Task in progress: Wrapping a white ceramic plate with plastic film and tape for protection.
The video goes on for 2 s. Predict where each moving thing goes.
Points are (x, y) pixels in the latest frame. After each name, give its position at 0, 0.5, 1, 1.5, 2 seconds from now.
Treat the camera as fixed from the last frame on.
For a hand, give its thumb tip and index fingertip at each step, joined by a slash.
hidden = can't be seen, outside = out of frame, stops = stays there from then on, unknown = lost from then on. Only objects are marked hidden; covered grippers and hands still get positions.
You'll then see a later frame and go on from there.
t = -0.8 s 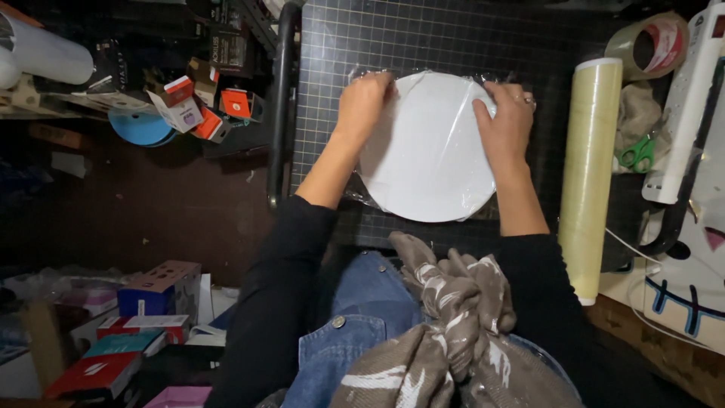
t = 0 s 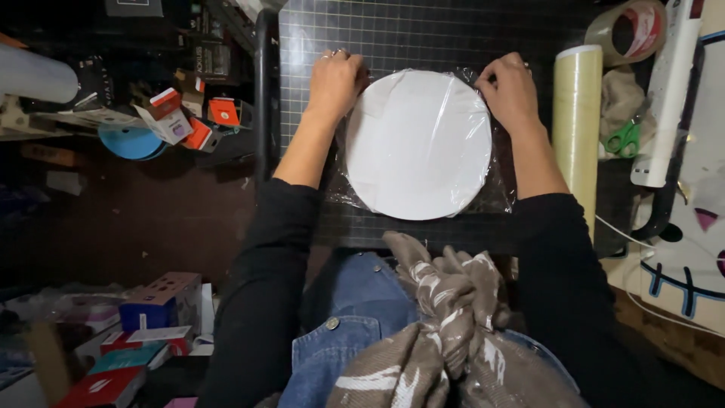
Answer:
left hand: (362, 74)/(357, 69) (359, 76)/(353, 62) (358, 75)/(356, 69) (378, 74)/(371, 72) (366, 83)/(352, 81)
right hand: (480, 83)/(486, 82) (490, 76)/(491, 67) (481, 85)/(491, 84) (471, 89)/(473, 77) (477, 100)/(480, 98)

